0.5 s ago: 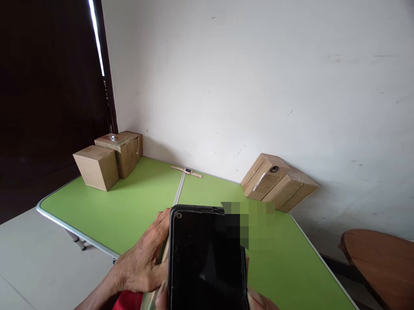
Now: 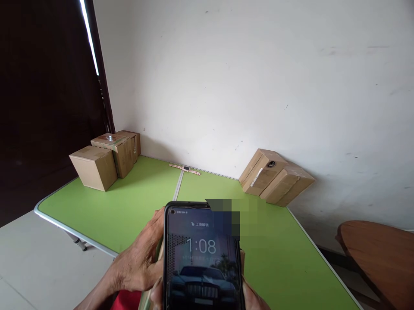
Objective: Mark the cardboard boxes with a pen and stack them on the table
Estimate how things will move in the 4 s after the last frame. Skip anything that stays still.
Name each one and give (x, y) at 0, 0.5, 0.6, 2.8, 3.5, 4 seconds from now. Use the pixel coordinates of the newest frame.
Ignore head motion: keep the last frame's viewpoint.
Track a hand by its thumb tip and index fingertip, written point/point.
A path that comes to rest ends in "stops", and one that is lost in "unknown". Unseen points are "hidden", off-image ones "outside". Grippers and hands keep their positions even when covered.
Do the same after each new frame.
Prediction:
printed cardboard box with green tape: (172, 269) (183, 269) (180, 268) (127, 210) (102, 209) (61, 195)
black smartphone: hidden hidden (276, 261) (226, 234) hidden hidden

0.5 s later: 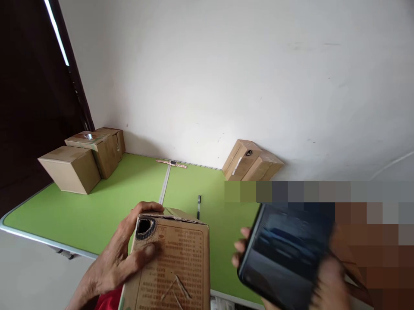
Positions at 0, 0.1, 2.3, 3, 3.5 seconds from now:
printed cardboard box with green tape: (171, 263) (169, 263) (112, 212) (83, 215) (31, 205)
black smartphone: hidden (254, 240) (211, 222) hidden hidden
left hand: (156, 240)/(160, 214) (154, 239)/(157, 212) (84, 236)/(92, 213) (95, 239)/(43, 238) (72, 220)/(8, 230)

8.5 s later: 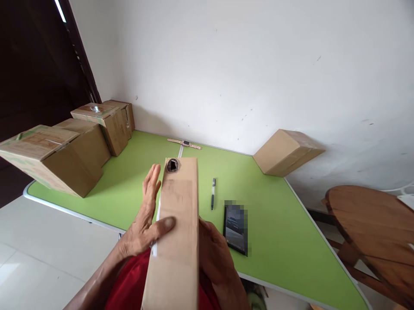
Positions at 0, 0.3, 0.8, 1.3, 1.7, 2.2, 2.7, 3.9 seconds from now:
narrow cardboard box with white label: (176, 232) (181, 238) (180, 239) (185, 228) (191, 231) (184, 233) (181, 238) (179, 232)
black and clear pen: (213, 194) (213, 194) (213, 194) (213, 194) (213, 194) (216, 188) (256, 213) (264, 193)
left hand: (175, 215)/(165, 170) (181, 237)/(166, 183) (173, 219)/(161, 181) (186, 201)/(188, 182) (190, 204)/(189, 181) (186, 223)/(173, 184) (187, 224)/(174, 180) (179, 217)/(168, 184)
right hand: (197, 217)/(185, 221) (197, 214)/(180, 210) (189, 214)/(188, 189) (192, 204)/(200, 187) (204, 211)/(204, 194) (208, 191)/(211, 193) (227, 201)/(223, 200) (230, 180)/(224, 184)

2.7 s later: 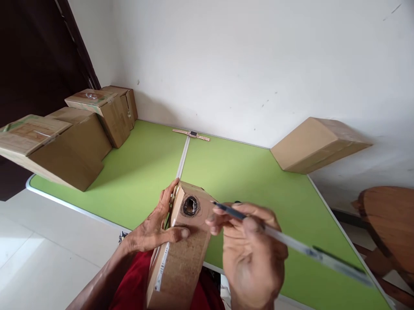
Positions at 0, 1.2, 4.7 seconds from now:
narrow cardboard box with white label: (182, 248) (181, 239) (176, 234)
black and clear pen: (291, 243) (296, 208) (219, 186)
left hand: (190, 233)/(177, 178) (182, 223)/(170, 182) (174, 220)/(164, 181)
right hand: (244, 215)/(238, 212) (248, 184)/(238, 187) (255, 207)/(245, 208)

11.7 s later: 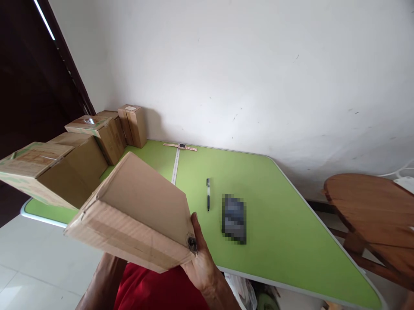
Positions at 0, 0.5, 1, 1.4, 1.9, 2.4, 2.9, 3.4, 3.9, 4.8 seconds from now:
plain taped cardboard box: (136, 215) (180, 247) (159, 251) (158, 252) (163, 251) (167, 248) (166, 247) (167, 248) (166, 249) (164, 246)
black and clear pen: (208, 195) (208, 195) (208, 195) (208, 195) (208, 195) (208, 195) (252, 206) (239, 241) (249, 237) (210, 194)
right hand: (192, 212)/(162, 214) (191, 195)/(180, 198) (185, 206)/(178, 191) (178, 221)/(179, 196) (183, 227)/(184, 200) (204, 197)/(206, 194) (219, 193)/(220, 200) (200, 220)/(198, 217) (207, 223)/(206, 230) (218, 206)/(233, 210)

